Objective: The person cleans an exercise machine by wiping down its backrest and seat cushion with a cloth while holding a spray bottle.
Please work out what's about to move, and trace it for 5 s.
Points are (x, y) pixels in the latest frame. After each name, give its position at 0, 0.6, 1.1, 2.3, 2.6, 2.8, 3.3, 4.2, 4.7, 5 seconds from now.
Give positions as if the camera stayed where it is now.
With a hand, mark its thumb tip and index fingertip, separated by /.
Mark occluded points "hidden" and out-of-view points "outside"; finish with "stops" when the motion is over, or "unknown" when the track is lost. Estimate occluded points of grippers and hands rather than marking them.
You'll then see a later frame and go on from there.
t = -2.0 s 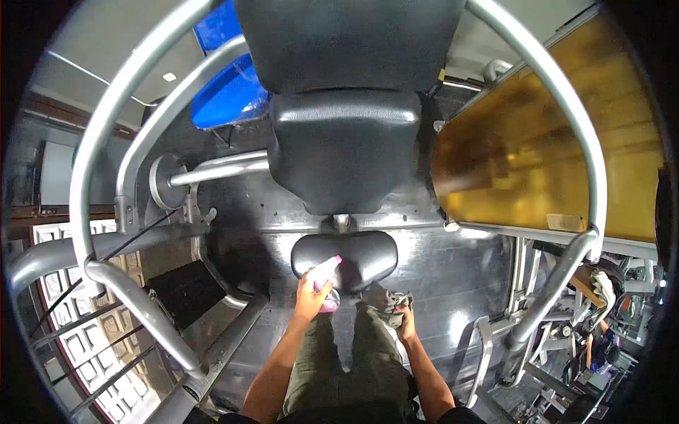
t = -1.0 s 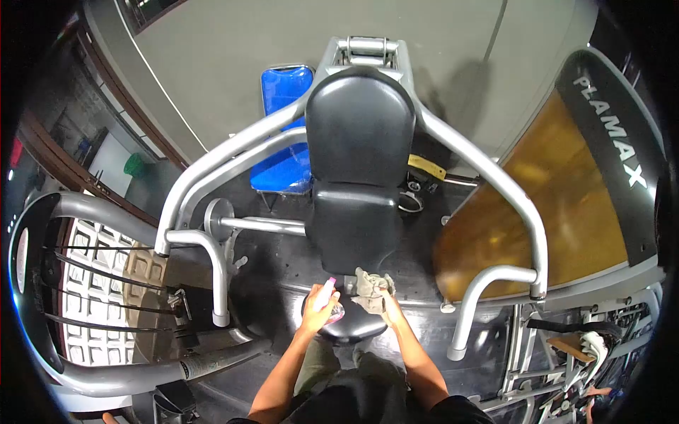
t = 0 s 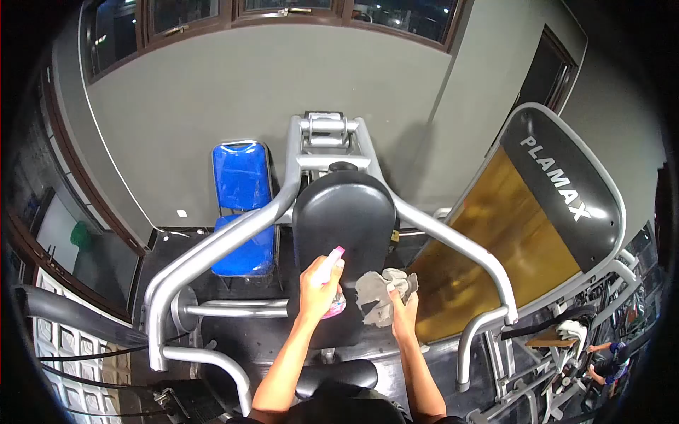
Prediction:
spray bottle with pink nozzle: (330, 283) (344, 246) (343, 242) (328, 242) (327, 242) (326, 241) (325, 241) (303, 236) (275, 249) (285, 240)
gray cleaning cloth: (384, 295) (394, 242) (397, 241) (388, 207) (381, 183) (367, 197) (371, 176) (349, 180) (351, 184) (356, 208)
left hand: (340, 265)/(339, 252) (356, 218)/(352, 218) (354, 213)/(352, 209) (336, 217)/(341, 213) (336, 218)/(341, 215) (335, 218)/(341, 220) (329, 211)/(335, 220) (306, 207)/(313, 204) (280, 220)/(287, 218) (296, 215)/(302, 211)
right hand: (390, 287)/(394, 276) (396, 236)/(401, 224) (403, 230)/(409, 217) (382, 214)/(388, 199) (376, 184)/(381, 174) (363, 203)/(369, 189) (367, 181)/(374, 171) (348, 189)/(348, 174) (349, 189)/(353, 175) (351, 213)/(352, 199)

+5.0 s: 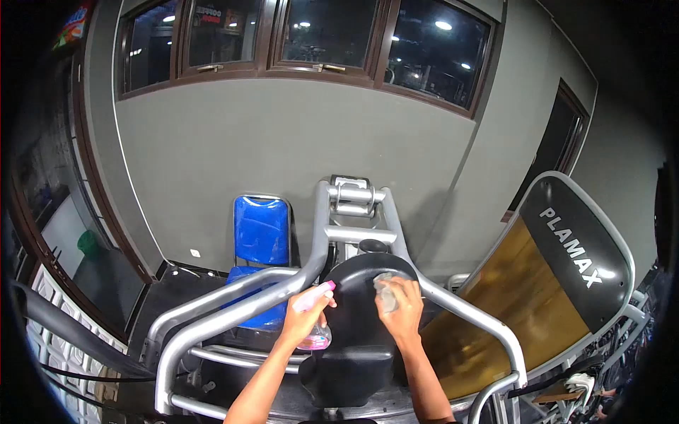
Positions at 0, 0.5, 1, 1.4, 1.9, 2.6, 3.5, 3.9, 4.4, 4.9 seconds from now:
spray bottle with pink nozzle: (314, 318) (308, 315) (306, 317) (307, 316) (300, 312) (294, 307) (297, 310) (290, 307) (280, 304) (280, 302)
gray cleaning cloth: (386, 291) (365, 294) (349, 267) (338, 265) (332, 266) (329, 288) (347, 285) (334, 268) (324, 266) (312, 282)
left hand: (328, 295)/(333, 291) (320, 295)/(323, 290) (320, 295)/(323, 291) (322, 292)/(323, 300) (313, 286)/(314, 293) (303, 281)/(306, 278) (308, 286)/(310, 284) (299, 281)/(300, 278) (287, 274)/(290, 273) (286, 275)/(288, 270)
right hand: (381, 296)/(384, 283) (362, 298)/(364, 286) (352, 272)/(355, 260) (343, 270)/(348, 256) (338, 271)/(341, 258) (337, 296)/(330, 284) (349, 292)/(346, 277) (340, 275)/(340, 264) (336, 271)/(338, 264) (327, 285)/(326, 278)

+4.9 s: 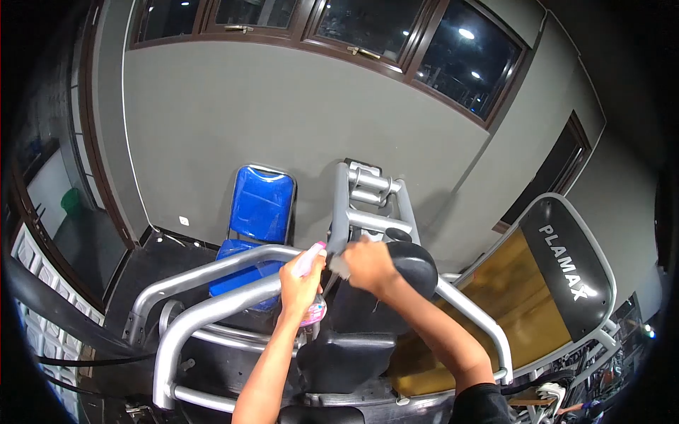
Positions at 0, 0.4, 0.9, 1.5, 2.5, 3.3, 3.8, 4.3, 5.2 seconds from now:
spray bottle with pink nozzle: (311, 284) (314, 286) (323, 294) (331, 300) (346, 309) (349, 314) (384, 306) (392, 304) (396, 303)
gray cleaning cloth: (341, 265) (339, 301) (363, 305) (380, 302) (401, 305) (424, 274) (424, 288) (422, 304) (438, 283)
left hand: (322, 256)/(321, 251) (328, 257)/(326, 253) (341, 270)/(341, 264) (355, 275)/(351, 282) (368, 291)/(365, 289) (369, 295)/(365, 290) (403, 279)/(400, 272) (405, 278)/(405, 284) (405, 276)/(404, 281)
right hand: (357, 270)/(355, 262) (345, 301)/(344, 298) (372, 313)/(358, 297) (385, 310)/(377, 294) (400, 306)/(402, 297) (418, 278)/(426, 271) (419, 291)/(426, 280) (416, 306)/(425, 298) (434, 284)/(442, 276)

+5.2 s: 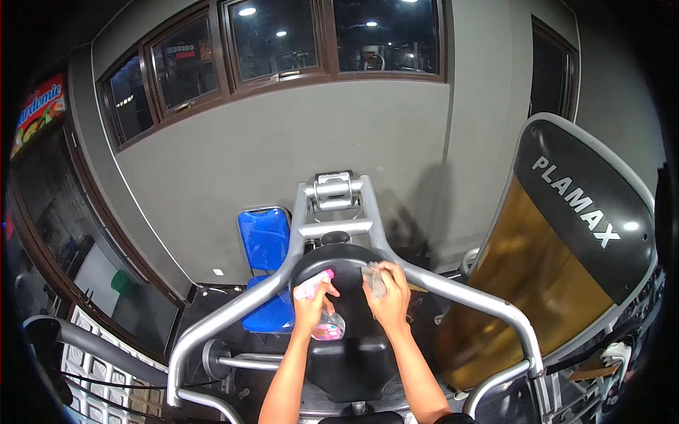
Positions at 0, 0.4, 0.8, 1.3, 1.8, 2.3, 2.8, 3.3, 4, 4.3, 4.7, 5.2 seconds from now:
spray bottle with pink nozzle: (324, 308) (327, 308) (327, 308) (327, 307) (327, 307) (327, 309) (352, 337) (351, 325) (343, 322) (340, 325) (340, 324) (346, 324)
gray cleaning cloth: (375, 280) (391, 294) (377, 255) (393, 264) (399, 292) (397, 287) (397, 331) (396, 301) (379, 297) (374, 322) (369, 327) (393, 288)
left hand: (326, 280)/(334, 285) (324, 280)/(333, 288) (322, 280)/(330, 290) (321, 280)/(329, 291) (320, 280)/(329, 291) (322, 280)/(330, 290) (366, 307)/(364, 310) (361, 295)/(362, 299) (345, 300)/(350, 309) (342, 305)/(349, 312) (342, 305)/(349, 313) (352, 312)/(356, 312)
right hand: (370, 281)/(377, 271) (385, 295)/(394, 287) (370, 260)/(376, 249) (385, 265)/(390, 259) (394, 284)/(398, 282) (392, 277)/(396, 275) (407, 319)/(405, 317) (391, 300)/(402, 286) (374, 302)/(377, 283) (370, 323)/(372, 308) (365, 329)/(366, 315) (391, 281)/(398, 272)

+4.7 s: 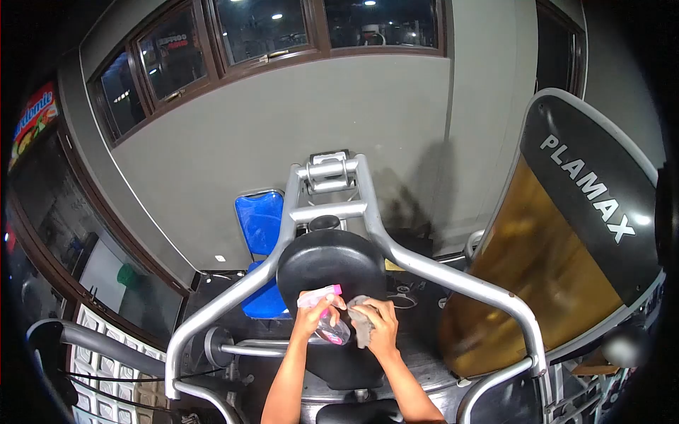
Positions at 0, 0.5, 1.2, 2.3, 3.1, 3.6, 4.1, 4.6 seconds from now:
spray bottle with pink nozzle: (329, 317) (336, 316) (337, 314) (336, 316) (289, 319) (284, 321) (262, 315) (249, 305)
gray cleaning cloth: (361, 319) (386, 279) (394, 282) (372, 299) (345, 323) (327, 329) (313, 326) (301, 320)
left hand: (330, 296)/(339, 304) (342, 303)/(347, 303) (343, 301)/(347, 304) (342, 301)/(350, 292) (291, 296)/(299, 302) (291, 297)/(301, 296) (275, 294)/(283, 289) (262, 287)/(264, 285)
right hand: (357, 320)/(357, 306) (383, 271)/(392, 260) (387, 272)/(391, 265) (367, 296)/(375, 283) (344, 322)/(338, 311) (327, 327)/(321, 315) (312, 321)/(310, 309) (298, 317)/(296, 305)

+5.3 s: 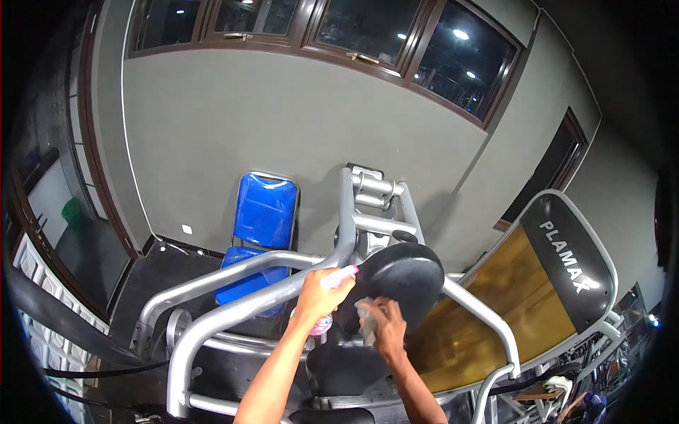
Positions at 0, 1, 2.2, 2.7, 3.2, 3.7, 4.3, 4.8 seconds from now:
spray bottle with pink nozzle: (326, 301) (308, 293) (313, 299) (331, 310) (343, 316) (344, 314) (345, 316) (358, 338)
gray cleaning cloth: (367, 320) (351, 301) (344, 331) (358, 332) (368, 337) (382, 333) (392, 333) (399, 336)
left hand: (350, 281)/(351, 277) (327, 267)/(326, 266) (339, 274)/(334, 277) (359, 292)/(358, 289) (372, 312)/(368, 306) (371, 311)/(368, 305) (370, 310)/(369, 305) (379, 318)/(375, 306)
right hand: (365, 319)/(363, 305) (347, 292)/(346, 285) (356, 332)/(346, 323) (362, 335)/(355, 320) (367, 336)/(367, 322) (377, 333)/(381, 320) (387, 334)/(391, 322) (398, 336)/(399, 324)

